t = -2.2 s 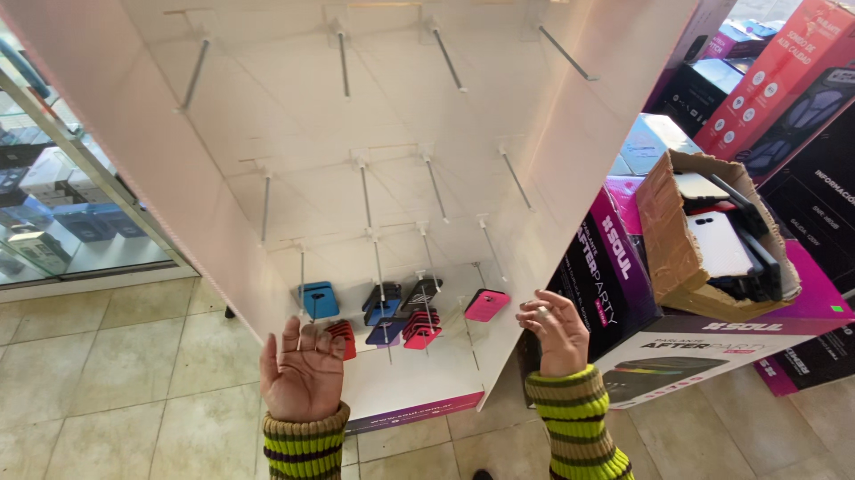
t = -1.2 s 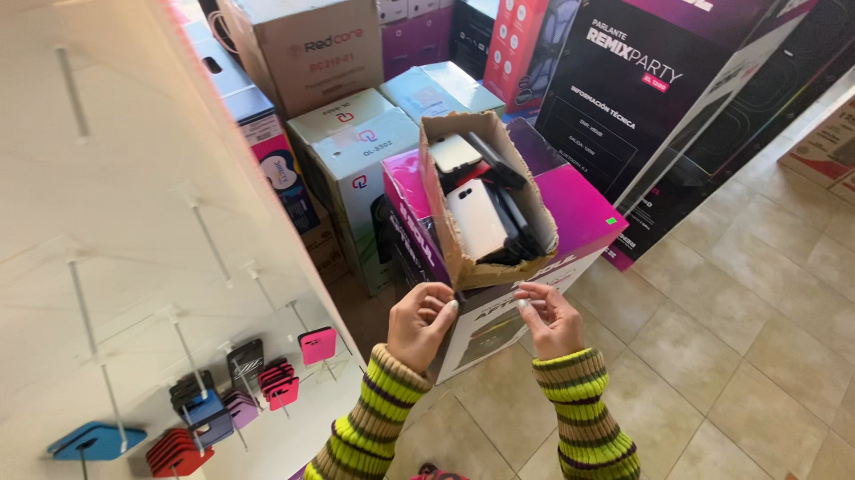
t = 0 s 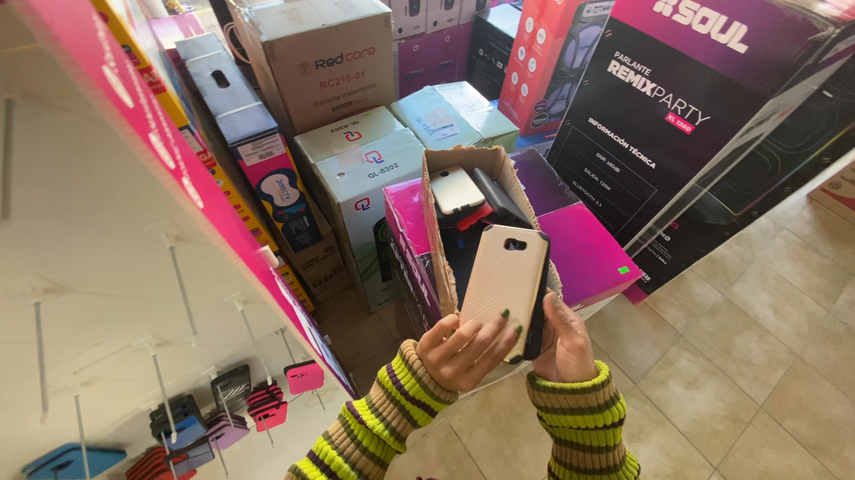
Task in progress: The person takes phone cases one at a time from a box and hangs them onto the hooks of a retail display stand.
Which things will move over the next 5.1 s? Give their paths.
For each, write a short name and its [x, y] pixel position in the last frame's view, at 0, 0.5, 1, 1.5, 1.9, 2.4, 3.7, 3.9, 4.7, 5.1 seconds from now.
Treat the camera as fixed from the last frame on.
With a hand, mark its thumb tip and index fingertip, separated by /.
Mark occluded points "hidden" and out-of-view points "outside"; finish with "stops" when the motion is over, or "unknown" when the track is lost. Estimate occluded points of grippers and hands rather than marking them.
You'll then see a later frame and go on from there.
gold textured phone case: [504, 287] [449, 319] [280, 394] [139, 478] outside [231, 469] [263, 456] [267, 447] [280, 385] [274, 358]
plain black phone case: [537, 300] [497, 287] [356, 346] [285, 397] [297, 421] [314, 406] [262, 339] [258, 326] stops
left hand: [504, 342]/[515, 330] [433, 332]/[419, 286] [258, 417]/[246, 376] outside/[108, 464] outside/[156, 469] [217, 472]/[213, 439] [258, 458]/[249, 437] [261, 449]/[254, 428] [274, 400]/[237, 379] [279, 386]/[238, 357]
right hand: [552, 293]/[527, 275] [485, 323]/[485, 295] [361, 358]/[352, 334] [275, 412]/[293, 366] [305, 423]/[315, 395] [323, 402]/[324, 383] [272, 339]/[273, 324] [274, 363]/[291, 365] [305, 408]/[309, 367] [289, 379]/[295, 336]

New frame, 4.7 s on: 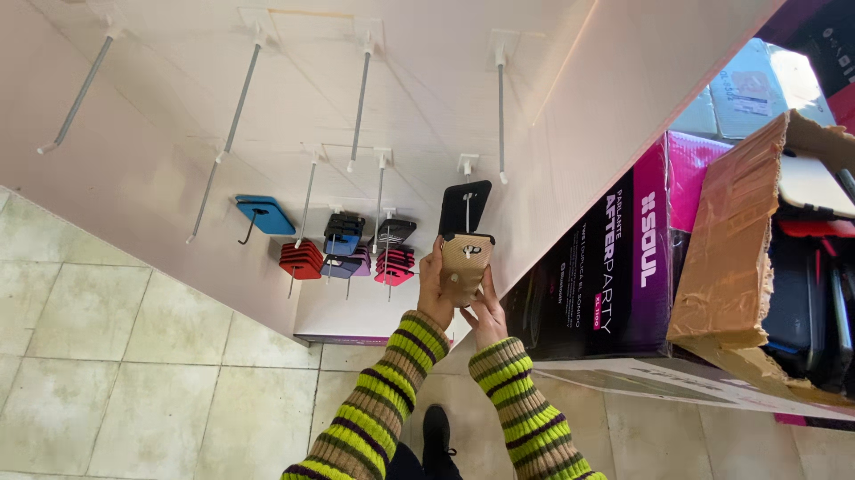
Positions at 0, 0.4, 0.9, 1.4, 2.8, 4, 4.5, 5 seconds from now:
gold textured phone case: [464, 267] [467, 240] [465, 237] [469, 244] [475, 250] stops
plain black phone case: [465, 208] [465, 208] [465, 208] [468, 218] [477, 232] stops
glossy dark blue phone case: hidden hidden hidden hidden hidden outside [843, 385] [605, 359]
black phone case with orange tag: hidden hidden hidden hidden hidden outside [789, 358] [565, 360]
left hand: [453, 276]/[438, 238] [455, 265]/[441, 219] [449, 256]/[434, 213] [464, 211]/[468, 199] [781, 422]/[776, 421] outside [790, 367]/[799, 354] [564, 376]/[562, 348]
right hand: [469, 300]/[489, 267] [466, 266]/[490, 231] [467, 267]/[495, 234] [486, 244]/[503, 218] [802, 444]/[814, 423] outside [788, 445]/[774, 435] [575, 408]/[607, 365]

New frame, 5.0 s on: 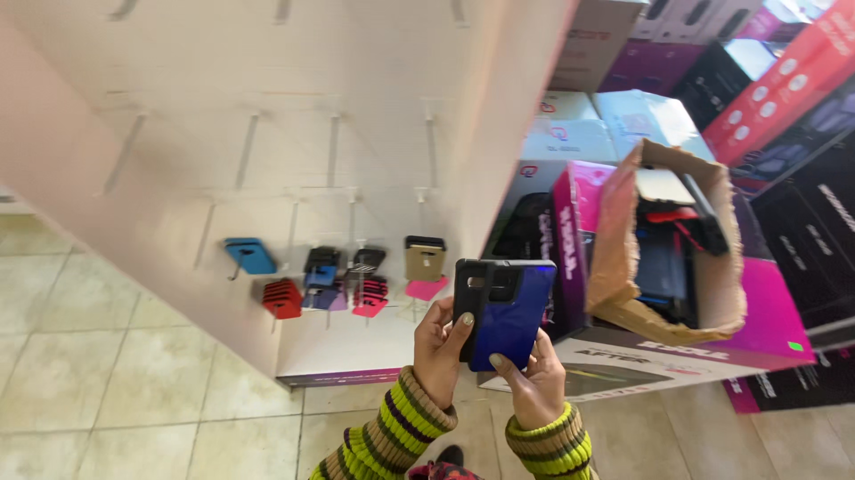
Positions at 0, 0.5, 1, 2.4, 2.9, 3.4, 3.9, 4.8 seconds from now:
glossy dark blue phone case: [513, 316] [409, 336] [370, 300] [355, 248] [356, 249] [353, 249] hidden hidden
black phone case with orange tag: [472, 307] [314, 340] [345, 319] [354, 262] stops
left hand: [470, 315]/[471, 301] [297, 334]/[300, 315] [332, 312]/[328, 293] [333, 264]/[325, 240] [331, 259]/[326, 239] [331, 261]/[323, 236] [341, 377]/[340, 350] [611, 360]/[630, 351]
right hand: [494, 356]/[516, 323] [404, 367]/[412, 348] [365, 333]/[367, 309] [365, 267]/[377, 247] [366, 262]/[373, 246] [367, 261]/[377, 241] [410, 367]/[417, 350] [690, 372]/[697, 355]

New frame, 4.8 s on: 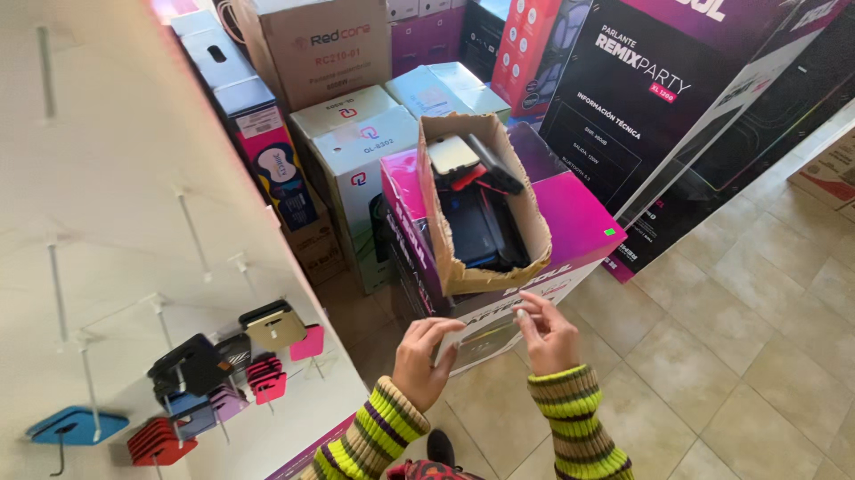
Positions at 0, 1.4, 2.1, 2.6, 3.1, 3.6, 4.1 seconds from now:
pair of dark gray and black phone cases: [496, 164] [499, 213] [409, 286] [259, 406] outside outside outside
left hand: [453, 343]/[462, 327] [463, 182]/[503, 179] [359, 289]/[387, 271] [161, 462]/[184, 456] outside outside outside
right hand: [521, 313]/[520, 294] [522, 237]/[519, 232] [425, 295]/[425, 251] [247, 435]/[252, 388] outside outside outside

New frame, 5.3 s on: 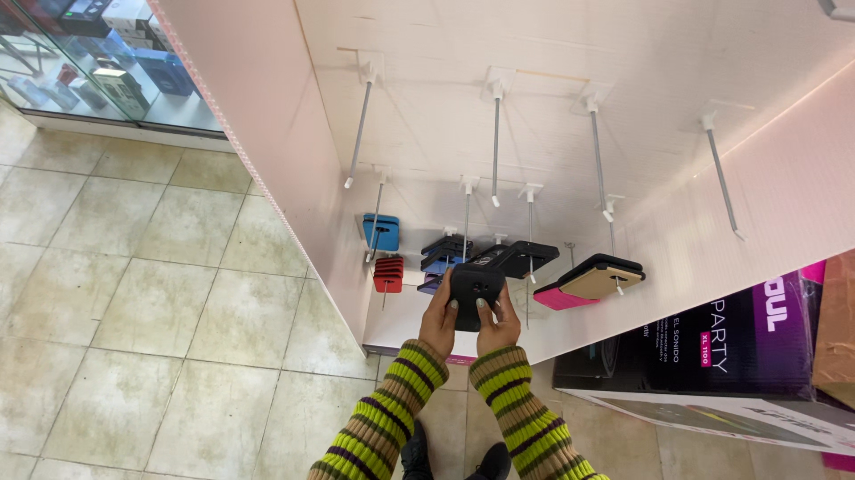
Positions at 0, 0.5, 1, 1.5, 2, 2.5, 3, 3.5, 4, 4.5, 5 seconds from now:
pair of dark gray and black phone cases: [476, 295] [471, 288] [468, 281] [466, 274] [465, 261] stops
left hand: [452, 301]/[449, 267] [449, 295]/[447, 263] [444, 289]/[445, 259] [443, 284]/[439, 253] [444, 271]/[434, 239] [441, 267]/[441, 238] [441, 260]/[440, 230] [419, 321]/[412, 299] [498, 466]/[512, 463] outside outside
right hand: [481, 301]/[503, 278] [477, 295]/[500, 273] [474, 291]/[498, 273] [469, 284]/[490, 267] [473, 272]/[497, 248] [482, 277]/[497, 257] [478, 276]/[497, 254] [486, 338]/[502, 316] [549, 461]/[554, 441] outside outside

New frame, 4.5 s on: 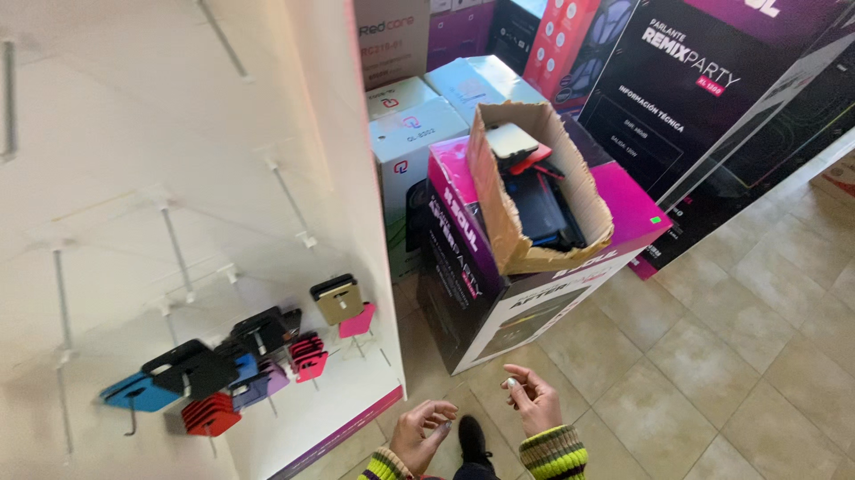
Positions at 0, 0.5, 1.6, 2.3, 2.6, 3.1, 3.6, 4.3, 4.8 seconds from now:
smooth gold and black phone case pair: [510, 141] [510, 141] [501, 137] [527, 133] [554, 129] [542, 183] [394, 329] outside outside
left hand: [449, 424]/[457, 413] [534, 242]/[537, 226] [521, 165]/[506, 145] [504, 129]/[522, 144] [533, 142]/[528, 130] [523, 188]/[512, 178] [343, 358]/[372, 321] outside outside
right hand: [510, 380]/[504, 368] [603, 198]/[598, 185] [513, 166]/[506, 152] [545, 155]/[539, 138] [578, 161]/[588, 124] [555, 207]/[552, 172] [418, 346]/[410, 319] outside/[232, 437] outside/[162, 446]

